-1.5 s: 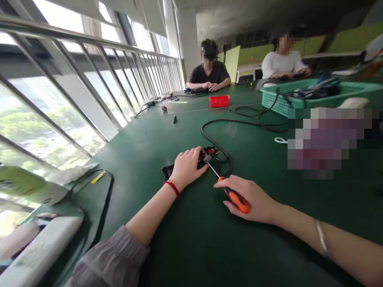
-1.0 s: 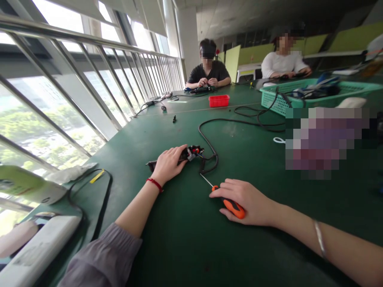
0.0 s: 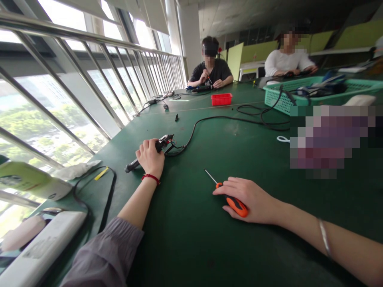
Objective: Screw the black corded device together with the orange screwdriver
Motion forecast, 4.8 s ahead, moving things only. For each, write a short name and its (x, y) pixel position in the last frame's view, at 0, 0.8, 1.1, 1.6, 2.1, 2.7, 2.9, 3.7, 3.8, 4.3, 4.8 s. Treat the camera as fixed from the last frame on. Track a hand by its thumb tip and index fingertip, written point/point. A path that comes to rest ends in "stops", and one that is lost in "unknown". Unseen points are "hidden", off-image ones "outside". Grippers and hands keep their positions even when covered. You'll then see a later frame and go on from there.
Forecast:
orange and black screwdriver: (228, 197) (241, 165) (243, 161) (242, 162) (244, 161) (239, 165) (240, 165) (239, 165) (239, 165) (239, 165) (236, 167)
black corded device: (150, 153) (212, 163) (216, 157) (215, 156) (215, 157) (212, 159) (212, 159) (212, 159) (212, 159) (212, 159) (210, 162)
small black screw: hidden (177, 152) hidden hidden hidden (213, 161) (214, 162) hidden hidden hidden hidden
left hand: (158, 151)/(158, 142) (218, 169)/(227, 154) (191, 151)/(192, 146) (179, 156)/(183, 158) (207, 165)/(209, 166) (212, 161)/(213, 160) (214, 161)/(214, 161) (213, 163)/(218, 164) (214, 163)/(218, 163) (212, 164)/(219, 161) (218, 169)/(224, 162)
right hand: (227, 209)/(215, 197) (237, 175)/(230, 161) (238, 173)/(232, 157) (238, 173)/(231, 159) (238, 173)/(235, 158) (236, 177)/(231, 165) (235, 176)/(231, 165) (235, 176)/(231, 166) (235, 177)/(230, 166) (235, 177)/(230, 165) (233, 180)/(226, 168)

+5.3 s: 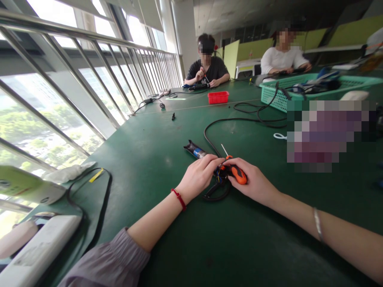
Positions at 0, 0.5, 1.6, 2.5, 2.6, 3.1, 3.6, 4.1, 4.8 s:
orange and black screwdriver: (233, 166) (233, 165) (232, 165) (233, 165) (233, 166) (232, 165) (236, 163) (240, 169) (237, 174)
black corded device: (208, 161) (208, 161) (207, 161) (207, 161) (207, 161) (207, 161) (205, 159) (195, 156) (193, 156)
left hand: (215, 167)/(224, 161) (217, 169)/(225, 161) (218, 169)/(225, 163) (222, 173)/(220, 162) (219, 171)/(221, 162) (214, 169)/(220, 162) (206, 168)/(211, 156) (206, 162)/(198, 147) (203, 163)/(199, 147)
right hand: (230, 178)/(224, 167) (230, 178)/(224, 167) (230, 178)/(224, 167) (229, 178)/(224, 167) (229, 178)/(224, 167) (230, 178)/(223, 167) (231, 173)/(227, 159) (236, 177)/(236, 164) (235, 181)/(233, 174)

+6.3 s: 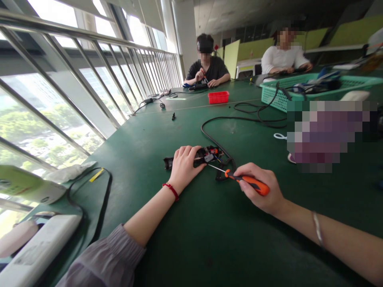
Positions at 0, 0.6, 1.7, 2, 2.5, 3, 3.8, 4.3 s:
right hand: (241, 181)/(238, 179) (235, 182)/(233, 180) (242, 178)/(244, 164) (241, 179)/(241, 167) (241, 181)/(241, 166) (241, 186)/(240, 170) (239, 187)/(239, 171) (238, 188)/(235, 172)

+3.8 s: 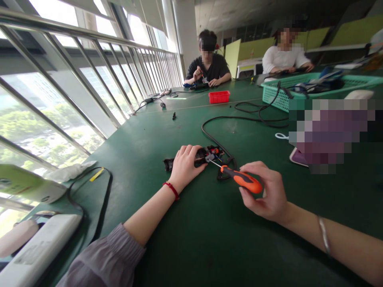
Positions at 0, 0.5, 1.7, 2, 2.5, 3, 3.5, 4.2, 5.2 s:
orange and black screwdriver: (235, 175) (235, 178) (243, 176) (244, 175) (244, 173) (243, 172) (244, 174) (245, 164) (246, 168)
right hand: (241, 187)/(240, 171) (239, 188)/(237, 172) (245, 179)/(238, 183) (247, 176)/(240, 181) (247, 174)/(240, 179) (245, 172)/(238, 177) (245, 176)/(238, 179) (244, 172)/(252, 159) (244, 167)/(246, 161)

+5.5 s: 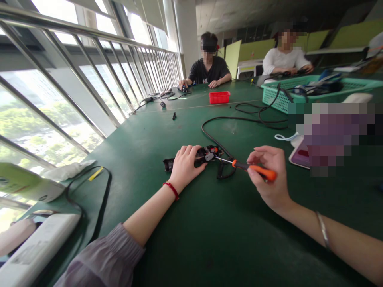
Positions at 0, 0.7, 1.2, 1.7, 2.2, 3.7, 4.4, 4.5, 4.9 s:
orange and black screwdriver: (245, 167) (245, 166) (245, 166) (246, 169) (229, 179) (240, 162) (237, 162) stops
black corded device: (192, 158) (192, 158) (192, 158) (192, 158) (188, 158) (168, 147) (207, 159) stops
left hand: (204, 163)/(202, 150) (204, 163)/(202, 150) (204, 163)/(202, 150) (204, 163)/(201, 149) (199, 158)/(194, 145) (174, 151)/(182, 140) (158, 151)/(166, 144) (153, 153)/(162, 144) (160, 152)/(166, 146)
right hand: (247, 169)/(255, 155) (244, 169)/(248, 160) (246, 170)/(254, 155) (246, 168)/(244, 166) (228, 190)/(221, 186) (234, 173)/(231, 164) (232, 176)/(228, 160) stops

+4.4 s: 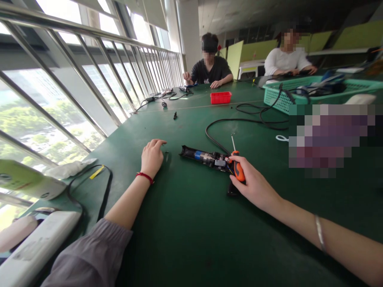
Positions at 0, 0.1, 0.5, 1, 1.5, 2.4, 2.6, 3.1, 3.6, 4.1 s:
small black screw: (166, 152) (166, 152) (166, 152) hidden hidden (213, 160) (212, 159) (211, 158) hidden hidden
left hand: (159, 151)/(167, 143) (154, 152)/(163, 143) (161, 151)/(167, 145) (163, 154)/(170, 152) (196, 173)/(202, 169) (211, 160)/(215, 159) (212, 161)/(212, 156) (209, 158)/(214, 158) (212, 163)/(218, 163) (213, 163)/(215, 164)

